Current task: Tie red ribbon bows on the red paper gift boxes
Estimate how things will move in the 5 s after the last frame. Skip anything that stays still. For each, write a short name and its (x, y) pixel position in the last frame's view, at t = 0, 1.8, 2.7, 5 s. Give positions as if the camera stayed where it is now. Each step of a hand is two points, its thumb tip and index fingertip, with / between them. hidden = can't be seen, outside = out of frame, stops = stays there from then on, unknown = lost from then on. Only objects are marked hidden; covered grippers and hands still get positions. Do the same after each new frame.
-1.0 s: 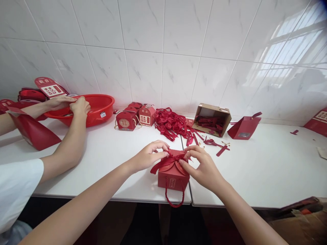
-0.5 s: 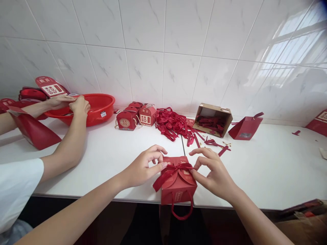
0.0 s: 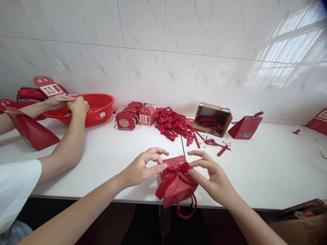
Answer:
red gift box with ribbon bow and cord handle: (177, 182) (259, 170) (287, 148) (287, 148)
left hand: (167, 165)/(162, 173) (164, 181)/(167, 172) (165, 184)/(167, 173) unknown
right hand: (190, 170)/(187, 171) (239, 183)/(290, 182) (241, 187)/(238, 180) (206, 162)/(204, 158)

